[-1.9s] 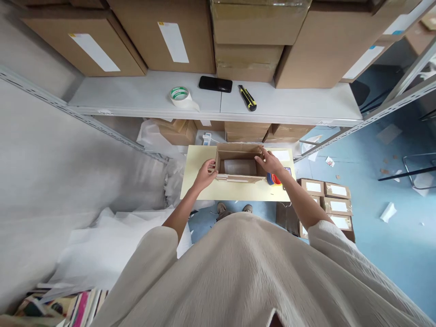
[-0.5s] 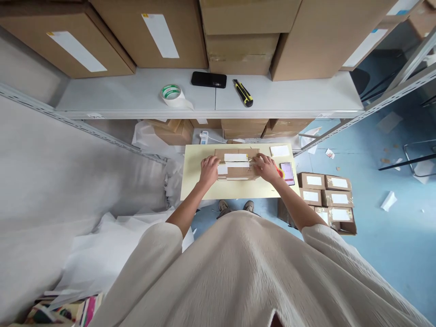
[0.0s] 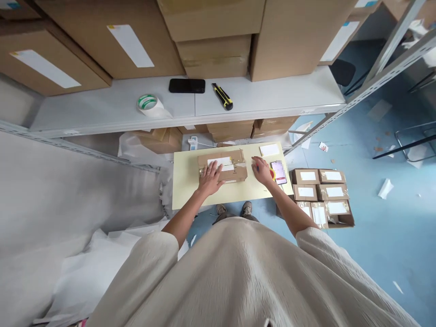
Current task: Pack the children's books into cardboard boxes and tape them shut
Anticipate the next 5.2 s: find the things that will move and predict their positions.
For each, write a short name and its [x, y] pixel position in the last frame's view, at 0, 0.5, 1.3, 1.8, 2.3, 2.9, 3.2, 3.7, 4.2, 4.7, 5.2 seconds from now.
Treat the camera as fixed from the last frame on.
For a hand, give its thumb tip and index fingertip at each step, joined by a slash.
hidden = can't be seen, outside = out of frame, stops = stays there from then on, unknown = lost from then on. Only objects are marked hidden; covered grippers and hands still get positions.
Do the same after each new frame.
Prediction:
blue and orange tape dispenser: [270, 172] [264, 169] [234, 153] [230, 155] [241, 156] [241, 157] [234, 159] [224, 160] [230, 157] [225, 158] [224, 159]
left hand: [224, 181]/[223, 165] [220, 179]/[218, 164] [218, 175]/[220, 163] [215, 173]/[219, 164] [211, 167]/[214, 161] [226, 156]/[219, 152] [218, 160]/[207, 156] [205, 163]/[194, 160] [187, 169]/[177, 167] [187, 171]/[179, 168] [196, 171]/[188, 169]
right hand: [254, 165]/[251, 158] [258, 175]/[259, 175] [242, 148]/[242, 152] [230, 164]/[237, 155] [243, 166]/[244, 155] [244, 167]/[244, 157] [237, 168]/[237, 157] [230, 170]/[230, 159] [236, 166]/[236, 157] [232, 165]/[231, 158] [231, 165]/[230, 158]

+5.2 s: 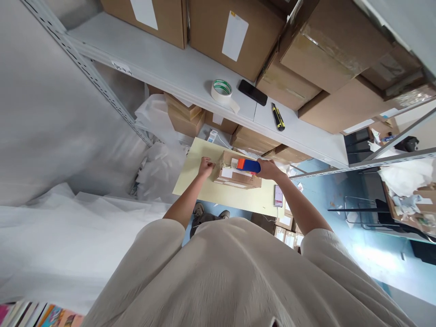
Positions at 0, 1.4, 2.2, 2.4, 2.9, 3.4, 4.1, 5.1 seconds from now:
blue and orange tape dispenser: [249, 165] [249, 165] [277, 178] [271, 178] [263, 177] [262, 176] [268, 183] [272, 192]
left hand: [216, 164]/[209, 160] [229, 175]/[230, 157] [226, 174]/[227, 156] [226, 175]/[227, 156] [226, 176]/[227, 157] [228, 177]/[227, 157] [228, 176]/[228, 158] [233, 184]/[233, 167]
right hand: [256, 174]/[256, 167] [258, 174]/[255, 167] [284, 186]/[281, 179] [278, 187]/[274, 178] [269, 184]/[265, 176] [267, 184]/[263, 175] [269, 186]/[269, 186] [244, 183]/[248, 171]

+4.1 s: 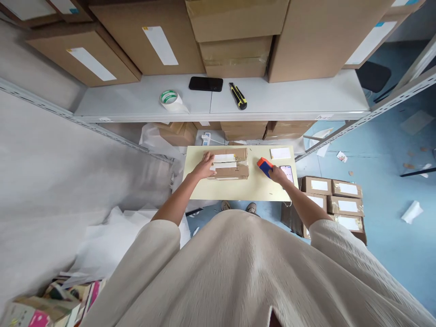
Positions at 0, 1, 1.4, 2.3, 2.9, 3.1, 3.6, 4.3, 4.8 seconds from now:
small cardboard box with white labels: [227, 164] [228, 164] [228, 164] [226, 176] [226, 162] stops
blue and orange tape dispenser: [266, 167] [270, 177] [270, 177] [270, 177] [268, 174] [267, 175] [268, 174] [260, 159] [236, 154]
left hand: [218, 173]/[215, 155] [222, 179]/[219, 163] [216, 178]/[217, 165] [207, 173]/[204, 159] [221, 184]/[224, 171] [220, 184]/[223, 171] [221, 181]/[222, 170] [225, 176]/[227, 168] [224, 178]/[228, 170]
right hand: [268, 170]/[271, 170] [233, 175]/[236, 162] [238, 176]/[239, 162] [245, 170]/[249, 157] [255, 178]/[256, 169] [265, 180]/[266, 173] [264, 181]/[266, 174] [266, 163]/[266, 164] [239, 155]/[245, 157]

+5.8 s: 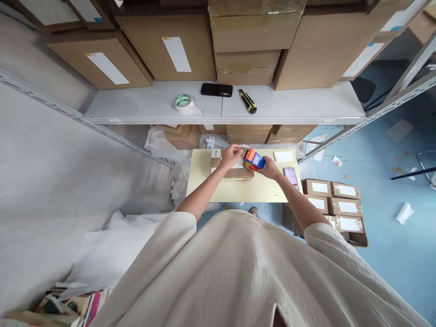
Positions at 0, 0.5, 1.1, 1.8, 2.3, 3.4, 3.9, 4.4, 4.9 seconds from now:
blue and orange tape dispenser: [253, 161] [252, 161] [254, 161] [269, 180] [262, 186] [255, 188] [255, 189] [257, 186] [261, 176]
left hand: [241, 151]/[241, 149] [245, 153]/[241, 150] [239, 153]/[235, 144] [254, 154]/[259, 147] [255, 161]/[259, 157] [252, 165]/[252, 163] [254, 165]/[254, 163] [245, 180]/[251, 167] [253, 167]/[253, 156]
right hand: [254, 170]/[259, 163] [254, 170]/[257, 163] [259, 170]/[261, 162] [267, 188]/[273, 186] [259, 193]/[263, 193] [253, 194]/[255, 193] [252, 196]/[255, 194] [256, 193]/[258, 191] [263, 181]/[262, 182]

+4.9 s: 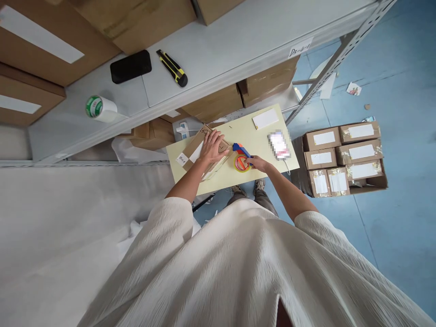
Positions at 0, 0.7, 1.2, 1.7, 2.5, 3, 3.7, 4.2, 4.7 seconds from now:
small cardboard box with white labels: [203, 153] [208, 151] [209, 150] [201, 147] [206, 150] [206, 148] [207, 148] [209, 148] [211, 145]
blue and orange tape dispenser: [241, 157] [246, 160] [246, 162] [247, 166] [244, 159] [245, 154] [243, 155] [242, 156] [244, 160]
left hand: [227, 151]/[225, 136] [222, 131]/[212, 120] [228, 171]/[233, 150] [226, 152]/[220, 132] [230, 167]/[232, 146] [232, 159]/[231, 141] [232, 132]/[220, 117] [221, 167]/[222, 149] [227, 159]/[223, 142]

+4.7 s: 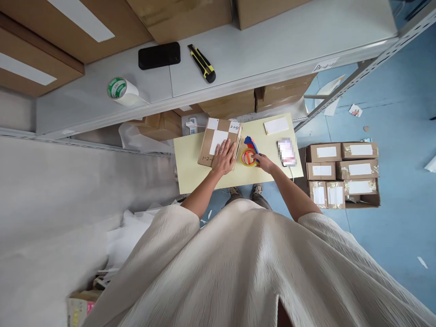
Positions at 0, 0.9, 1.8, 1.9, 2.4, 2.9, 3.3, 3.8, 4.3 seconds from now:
left hand: [236, 158]/[234, 141] [243, 141]/[234, 126] [237, 150]/[228, 135] [237, 150]/[228, 135] [237, 150]/[228, 135] [238, 147]/[226, 134] stops

